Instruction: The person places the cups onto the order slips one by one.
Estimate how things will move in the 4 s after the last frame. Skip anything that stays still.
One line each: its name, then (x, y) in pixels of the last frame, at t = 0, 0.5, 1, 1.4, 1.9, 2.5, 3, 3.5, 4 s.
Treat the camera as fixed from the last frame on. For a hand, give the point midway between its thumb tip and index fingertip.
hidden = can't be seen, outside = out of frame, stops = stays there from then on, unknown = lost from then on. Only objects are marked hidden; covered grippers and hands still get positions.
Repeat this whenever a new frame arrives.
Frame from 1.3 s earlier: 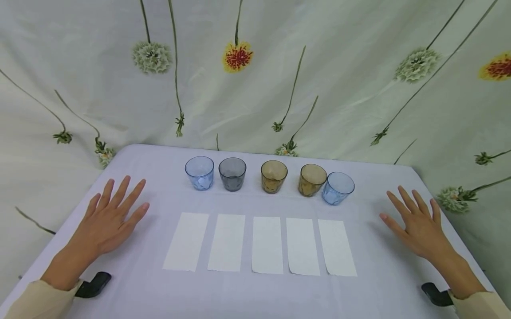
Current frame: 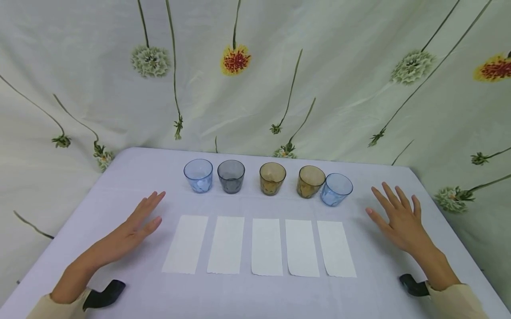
left hand: (154, 206) (166, 220) (170, 234) (171, 239) (171, 239) (170, 241) stops
right hand: (359, 199) (357, 198) (350, 193) (343, 189) (333, 185) (324, 183) stops

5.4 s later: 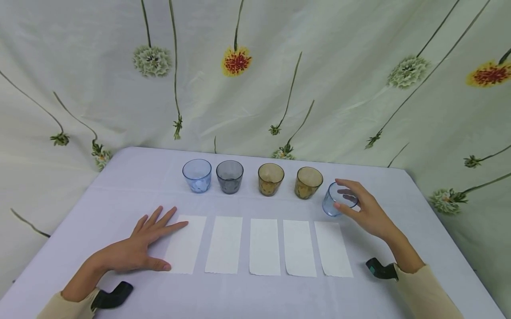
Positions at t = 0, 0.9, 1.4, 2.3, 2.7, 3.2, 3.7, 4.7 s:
blue translucent cup: (339, 198) (344, 216) (342, 224) (343, 230) (341, 233) stops
right hand: (323, 192) (328, 210) (326, 217) (324, 224) (324, 228) (323, 231) (323, 231) (326, 221)

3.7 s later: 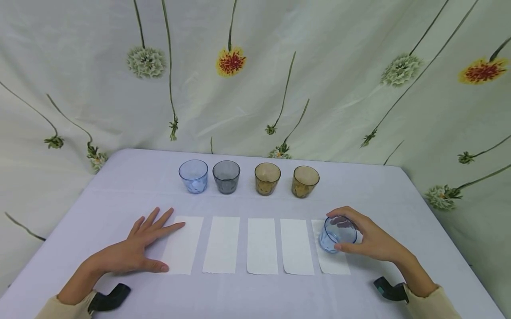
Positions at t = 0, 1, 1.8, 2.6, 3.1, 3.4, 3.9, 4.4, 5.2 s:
right hand: (320, 230) (322, 220) (318, 193) (303, 175) (296, 174) unknown

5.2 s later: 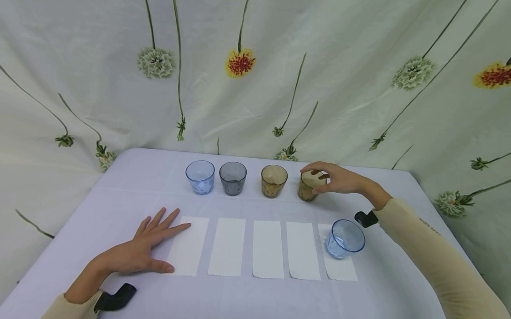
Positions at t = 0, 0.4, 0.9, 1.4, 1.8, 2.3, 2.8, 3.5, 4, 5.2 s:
amber translucent cup: (311, 184) (314, 186) (315, 189) (315, 196) (312, 204) (311, 215) (309, 225) (308, 230) stops
right hand: (297, 181) (299, 182) (299, 186) (298, 193) (295, 202) (293, 213) (291, 225) (291, 232) stops

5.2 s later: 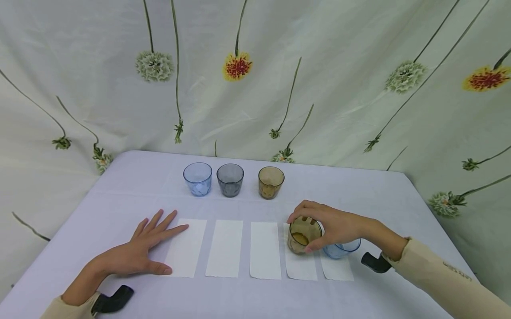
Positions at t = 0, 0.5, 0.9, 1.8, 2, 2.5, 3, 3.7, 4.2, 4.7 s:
left hand: (171, 247) (171, 247) (171, 247) (171, 248) (171, 247) (171, 246) (169, 236) (188, 197) (219, 181) (250, 174)
right hand: (286, 236) (295, 226) (327, 211) (341, 221) (340, 222) (337, 227) stops

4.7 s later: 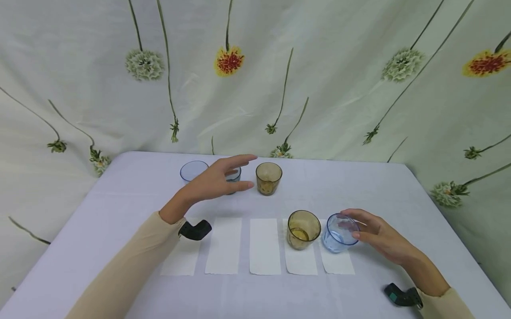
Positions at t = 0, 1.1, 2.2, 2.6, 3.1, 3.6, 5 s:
amber translucent cup: (268, 178) (268, 178) (268, 178) (268, 178) (268, 178) (268, 179) (270, 191)
left hand: (245, 171) (270, 169) (268, 171) (267, 168) (267, 169) (267, 170) (271, 187)

